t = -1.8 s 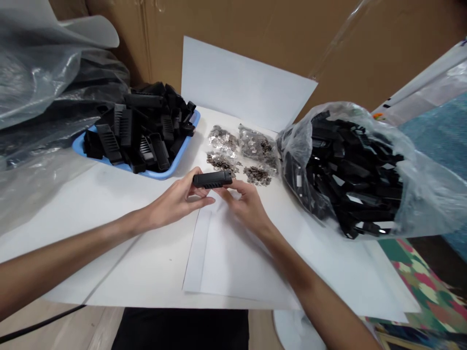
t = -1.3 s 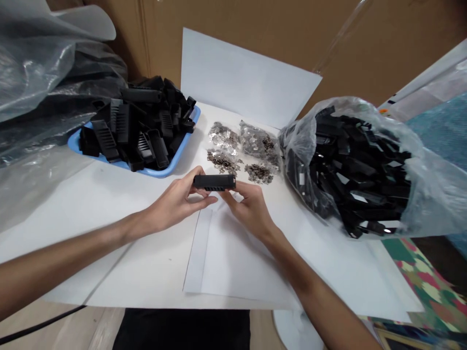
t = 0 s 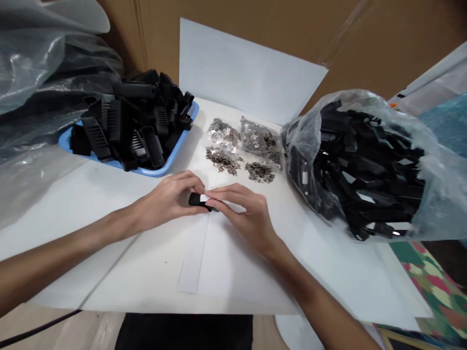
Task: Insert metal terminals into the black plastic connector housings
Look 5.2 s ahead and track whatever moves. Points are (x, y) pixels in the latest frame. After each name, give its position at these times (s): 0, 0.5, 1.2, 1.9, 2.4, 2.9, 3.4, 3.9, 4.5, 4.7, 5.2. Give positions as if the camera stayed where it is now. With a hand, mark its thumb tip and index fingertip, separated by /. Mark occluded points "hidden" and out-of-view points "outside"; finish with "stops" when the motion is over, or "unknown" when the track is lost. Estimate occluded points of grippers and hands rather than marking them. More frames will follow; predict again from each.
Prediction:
black plastic connector housing: (202, 201) (200, 203) (207, 202) (214, 195) (215, 195) (216, 203) (215, 204) (217, 203) (214, 201) (211, 195) (197, 187)
left hand: (210, 209)/(204, 197) (210, 211)/(196, 202) (209, 207)/(215, 199) (216, 203)/(219, 189) (219, 205)/(221, 194) (218, 191)/(213, 213) (215, 192)/(215, 216) (220, 211)/(235, 199) (219, 206)/(233, 197) (223, 194)/(227, 193) (211, 184)/(213, 188)
right hand: (210, 201)/(203, 196) (209, 206)/(202, 202) (259, 173)/(257, 174) (258, 176)/(263, 178) (235, 203)/(239, 189) (235, 197)/(236, 191) (231, 205)/(229, 185) (232, 205)/(233, 180) (230, 205)/(230, 178) (228, 203)/(224, 180) (220, 197)/(207, 177)

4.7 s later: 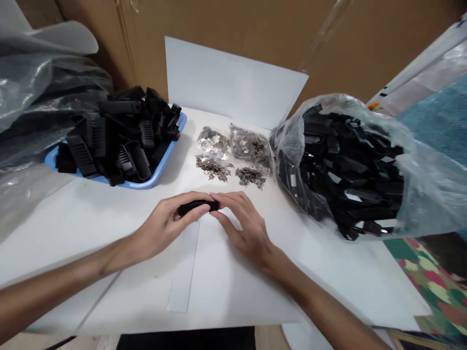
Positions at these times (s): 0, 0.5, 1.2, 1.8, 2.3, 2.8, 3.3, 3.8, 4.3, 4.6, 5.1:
black plastic connector housing: (198, 206) (183, 199) (185, 201) (195, 202) (188, 200) (194, 210) (197, 213) (198, 216) (200, 217) (198, 216) (198, 211)
left hand: (210, 205)/(216, 203) (198, 195)/(202, 199) (205, 203)/(199, 188) (207, 214)/(208, 203) (201, 207)/(202, 195) (201, 213)/(203, 204) (201, 214)/(209, 206) (203, 216)/(211, 207) (204, 222)/(213, 211) (205, 220)/(208, 212) (205, 217)/(209, 205)
right hand: (216, 213)/(208, 191) (209, 207)/(195, 188) (215, 194)/(208, 188) (217, 189)/(211, 185) (215, 200)/(210, 199) (209, 201)/(214, 206) (213, 203)/(213, 208) (213, 201)/(215, 206) (207, 210)/(217, 203) (213, 211)/(215, 213) (212, 216)/(208, 206)

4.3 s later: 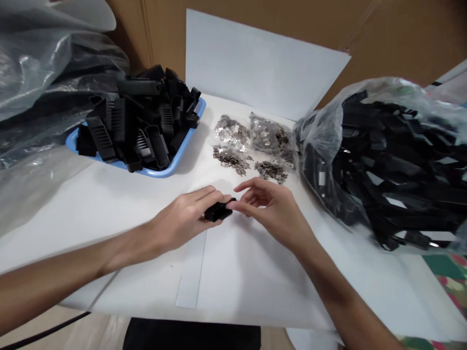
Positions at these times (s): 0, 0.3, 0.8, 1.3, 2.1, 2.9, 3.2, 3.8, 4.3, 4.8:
black plastic connector housing: (219, 209) (218, 208) (218, 202) (217, 205) (208, 195) (438, 152) (426, 145) stops
black plastic connector housing: hidden hidden hidden hidden hidden hidden (141, 148) (221, 173) (209, 175) (206, 179)
left hand: (220, 214)/(231, 204) (223, 212)/(227, 204) (224, 209)/(229, 196) (221, 213)/(237, 201) (228, 196)/(219, 205) (191, 185)/(200, 181) (156, 161)/(165, 152) (214, 184)/(220, 165) (212, 177)/(200, 174) (206, 178)/(197, 177)
right hand: (227, 201)/(235, 195) (234, 203)/(234, 206) (232, 208)/(227, 198) (233, 209)/(229, 198) (236, 205)/(218, 195) (409, 139)/(417, 140) (311, 171)/(312, 159) (204, 196)/(210, 195) (204, 201)/(208, 195) (203, 204)/(209, 201)

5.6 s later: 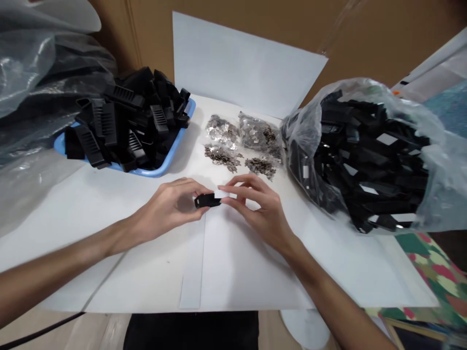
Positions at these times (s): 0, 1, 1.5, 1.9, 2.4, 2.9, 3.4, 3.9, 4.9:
black plastic connector housing: (207, 200) (214, 203) (218, 203) (213, 196) (213, 203) (218, 204) (216, 209) (212, 199) (202, 198)
small white label: (221, 193) (214, 202) (216, 204) hidden hidden hidden hidden hidden hidden
left hand: (207, 206)/(214, 197) (206, 209)/(223, 192) (220, 212)/(226, 199) (223, 199)/(220, 190) (216, 207)/(227, 195) (219, 212)/(234, 200) (219, 215)/(238, 207) (218, 206)/(231, 197) (210, 199)/(194, 180)
right hand: (225, 199)/(218, 190) (221, 197)/(219, 192) (254, 170)/(252, 173) (234, 201)/(235, 192) (236, 202)/(231, 197) (235, 202)/(230, 195) (230, 217)/(225, 191) (226, 209)/(225, 184) (229, 184)/(223, 178)

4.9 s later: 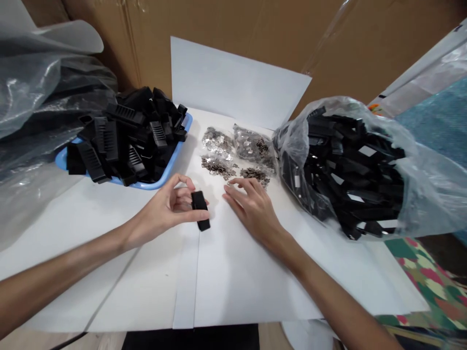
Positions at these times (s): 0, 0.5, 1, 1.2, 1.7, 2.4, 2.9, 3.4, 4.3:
black plastic connector housing: (201, 210) (202, 203) (207, 210) (206, 211) (206, 214) (216, 224) (212, 221) stops
left hand: (208, 211)/(193, 193) (215, 213)/(214, 199) (214, 218)/(215, 207) (215, 217)/(216, 207) (213, 218)/(217, 207) (220, 229)/(228, 218) (217, 226)/(222, 214) (214, 226)/(222, 214) (214, 225)/(229, 217)
right hand: (226, 195)/(221, 189) (233, 196)/(227, 195) (230, 207)/(233, 209) (230, 205)/(230, 206) (225, 214)/(227, 208) (222, 221)/(232, 207) (226, 218)/(227, 222) (222, 220)/(227, 221) (224, 222)/(221, 217)

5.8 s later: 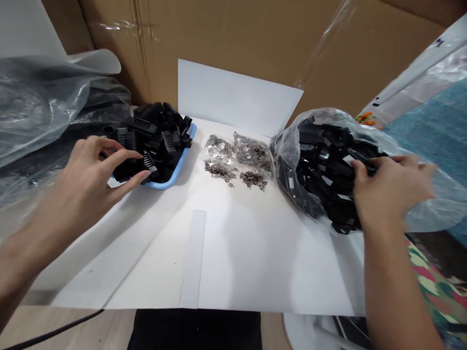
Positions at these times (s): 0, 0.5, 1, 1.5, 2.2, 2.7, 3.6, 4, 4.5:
black plastic connector housing: hidden hidden (128, 146) (129, 125) (225, 213) (227, 212) (227, 210) (228, 205) (223, 197)
small white label: hidden hidden hidden (201, 209) (238, 206) (227, 212) (227, 210) (226, 205) (219, 198)
left hand: (146, 173)/(140, 158) (148, 172)/(142, 161) (139, 154)/(127, 130) (113, 145)/(124, 99) (224, 218)/(234, 209) (231, 219)/(223, 206) (226, 217)/(236, 205) (226, 211)/(234, 200) (228, 204)/(223, 191)
right hand: (356, 159)/(353, 160) (198, 223)/(200, 219) (201, 217)/(203, 215) (204, 214)/(206, 214) (238, 210)/(236, 205) (225, 215)/(226, 208) (237, 194)/(231, 182) (243, 192)/(238, 193) (250, 191)/(243, 191)

